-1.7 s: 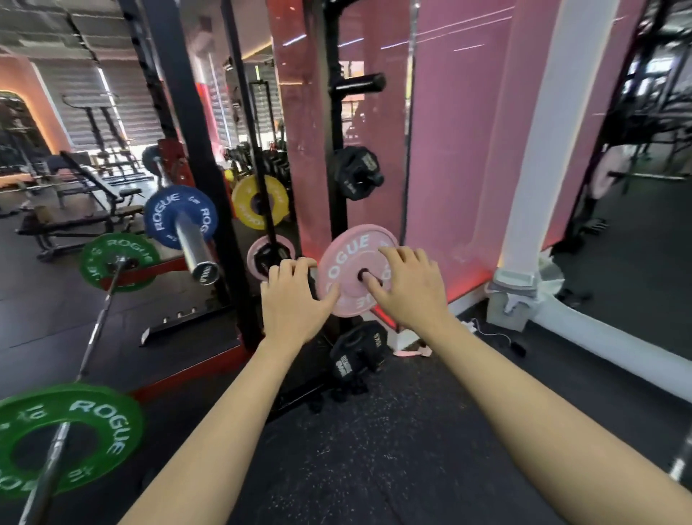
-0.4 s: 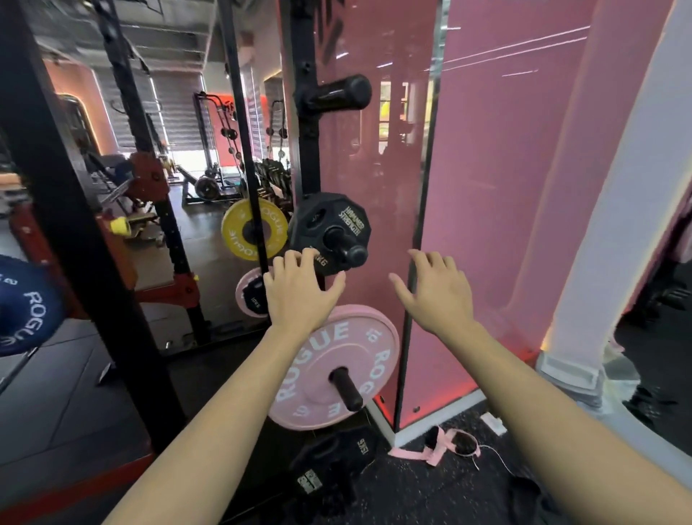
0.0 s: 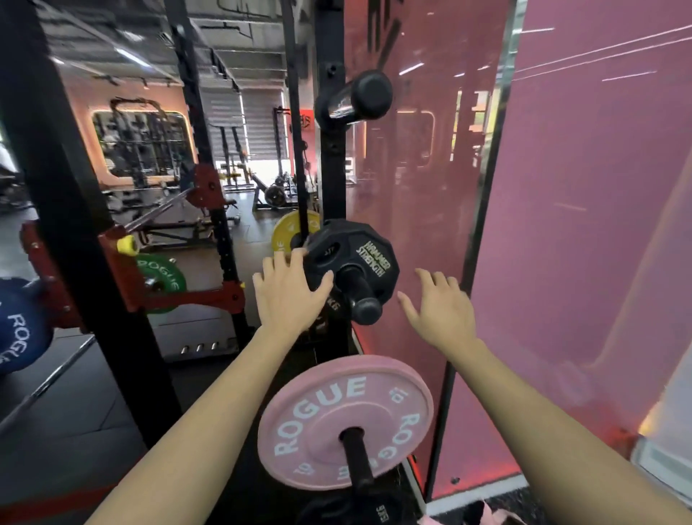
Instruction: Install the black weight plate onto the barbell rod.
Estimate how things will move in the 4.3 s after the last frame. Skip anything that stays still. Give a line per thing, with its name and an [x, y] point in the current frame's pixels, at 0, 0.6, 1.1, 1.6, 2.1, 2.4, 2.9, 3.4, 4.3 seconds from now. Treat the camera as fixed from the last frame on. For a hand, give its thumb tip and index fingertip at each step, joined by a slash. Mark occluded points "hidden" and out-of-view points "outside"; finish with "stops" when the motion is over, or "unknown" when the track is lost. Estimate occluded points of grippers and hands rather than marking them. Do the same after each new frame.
black 2.5 kg weight plate: [353, 271] [352, 272] [350, 273] [353, 275] [373, 325] [374, 421] outside hidden outside
left hand: [327, 269]/[301, 255] [315, 257]/[308, 234] [310, 275]/[296, 260] [313, 276]/[298, 266] [324, 315]/[307, 304] [310, 413]/[289, 394] outside unknown
right hand: [401, 291]/[420, 271] [382, 287]/[397, 256] [389, 270]/[396, 254] [392, 271]/[398, 254] [425, 316]/[428, 292] [442, 412]/[445, 376] outside unknown

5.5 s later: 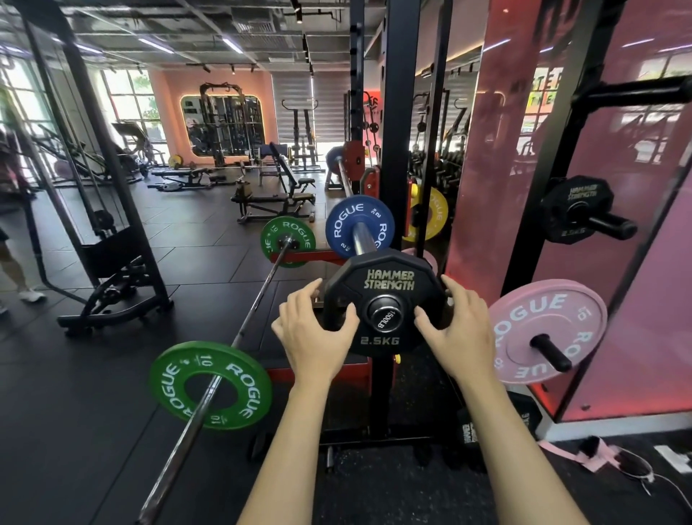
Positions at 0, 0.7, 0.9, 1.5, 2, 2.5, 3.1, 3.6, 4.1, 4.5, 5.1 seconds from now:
black 2.5 kg weight plate: [385, 305] [372, 294] [366, 284] [363, 251] [364, 242] [361, 233] stops
left hand: [351, 304]/[323, 282] [362, 289]/[322, 272] [361, 276]/[318, 264] [352, 237]/[319, 230] [349, 227]/[322, 217] [349, 238]/[328, 225] [368, 285]/[339, 263] [476, 345]/[434, 307] outside/[679, 286] outside/[687, 254] [589, 208]/[565, 197]
right hand: [420, 310]/[445, 278] [411, 290]/[435, 261] [406, 277]/[428, 251] [386, 236]/[406, 219] [381, 228]/[401, 211] [389, 234]/[403, 214] [410, 282]/[424, 252] [516, 336]/[530, 299] outside outside [643, 209]/[650, 196]

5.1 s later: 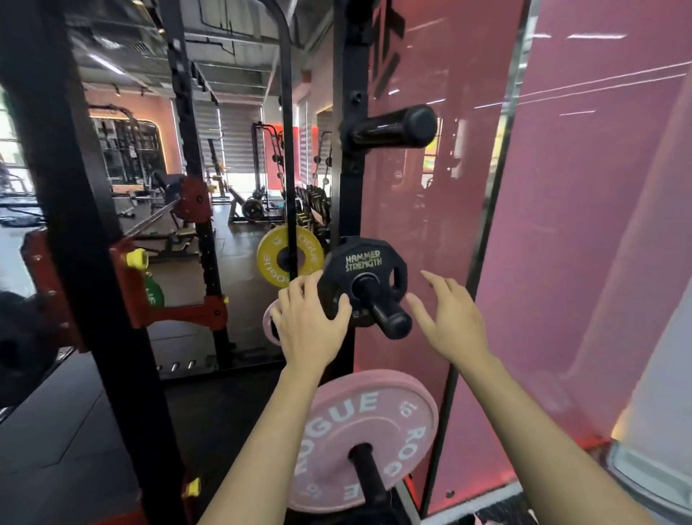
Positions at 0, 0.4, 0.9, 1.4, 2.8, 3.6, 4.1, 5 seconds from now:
black 2.5 kg weight plate: [362, 281] [363, 281] [365, 285] [393, 320] hidden outside outside outside
left hand: [343, 294]/[320, 275] [334, 291]/[316, 270] [331, 291]/[318, 276] [352, 330]/[341, 309] unknown
right hand: [412, 295]/[424, 272] [398, 278]/[404, 254] [400, 273]/[399, 255] [439, 305]/[435, 277] unknown

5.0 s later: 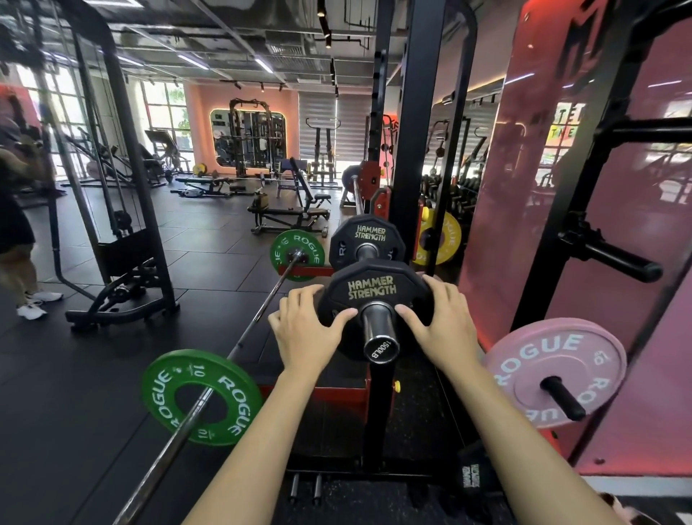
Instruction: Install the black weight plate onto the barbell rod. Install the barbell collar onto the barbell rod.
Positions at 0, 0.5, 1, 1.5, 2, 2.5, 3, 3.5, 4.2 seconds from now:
black 2.5 kg weight plate: [374, 310] [369, 268] [367, 257] stops
left hand: [354, 306]/[321, 289] [353, 262]/[329, 252] [354, 247]/[331, 236] [347, 283]/[329, 269] [366, 354]/[344, 326] [534, 503]/[480, 433] outside outside [688, 294]/[654, 271]
right hand: [401, 303]/[426, 274] [389, 261]/[411, 244] [385, 251]/[412, 236] [395, 296]/[413, 278] [424, 353]/[448, 325] outside outside outside outside

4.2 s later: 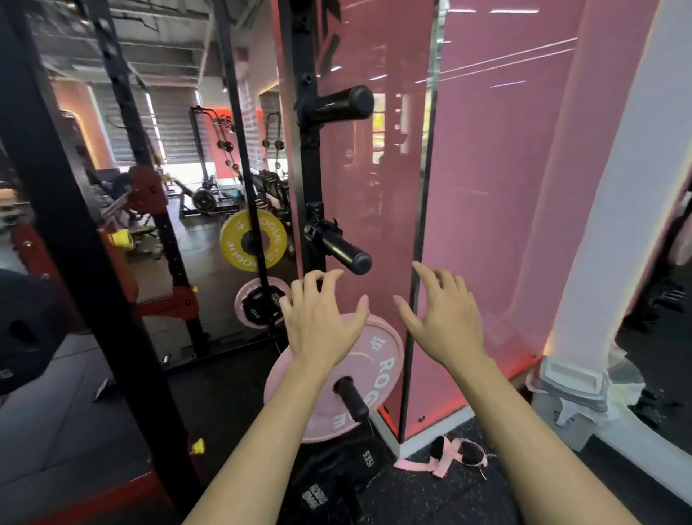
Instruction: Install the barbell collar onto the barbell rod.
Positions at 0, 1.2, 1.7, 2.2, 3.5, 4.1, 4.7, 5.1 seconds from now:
black barbell collar: [323, 235] [322, 236] [336, 250] [364, 276] outside outside outside outside
left hand: [360, 293]/[337, 272] [319, 253]/[303, 226] [336, 257]/[315, 241] [373, 296]/[342, 266] unknown
right hand: [401, 293]/[419, 261] [345, 238]/[339, 223] [354, 255]/[352, 234] [378, 299]/[378, 251] outside outside outside outside

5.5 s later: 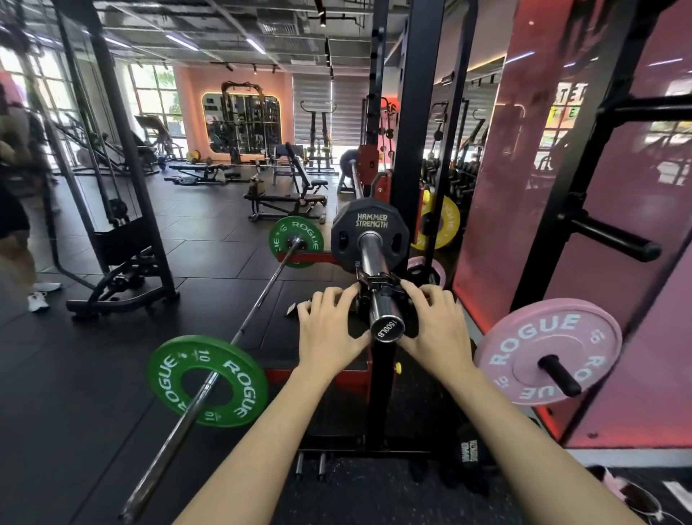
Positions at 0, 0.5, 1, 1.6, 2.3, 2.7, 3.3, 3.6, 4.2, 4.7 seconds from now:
black barbell collar: [382, 300] [373, 255] [369, 244] [372, 236] [372, 233] [374, 236] stops
left hand: [375, 329]/[354, 287] [369, 274]/[352, 251] [362, 266]/[350, 242] [361, 260]/[358, 220] [361, 263]/[369, 217] [359, 260]/[366, 225] [361, 260]/[366, 224] [361, 259]/[365, 224] [363, 279]/[353, 236] [361, 312]/[355, 257]
right hand: [391, 328]/[406, 282] [381, 278]/[391, 242] [377, 263]/[387, 232] [381, 261]/[383, 229] [375, 254]/[381, 212] [376, 254]/[385, 225] [379, 254]/[384, 226] [380, 259]/[386, 231] [393, 275]/[397, 233] [403, 307]/[413, 255]

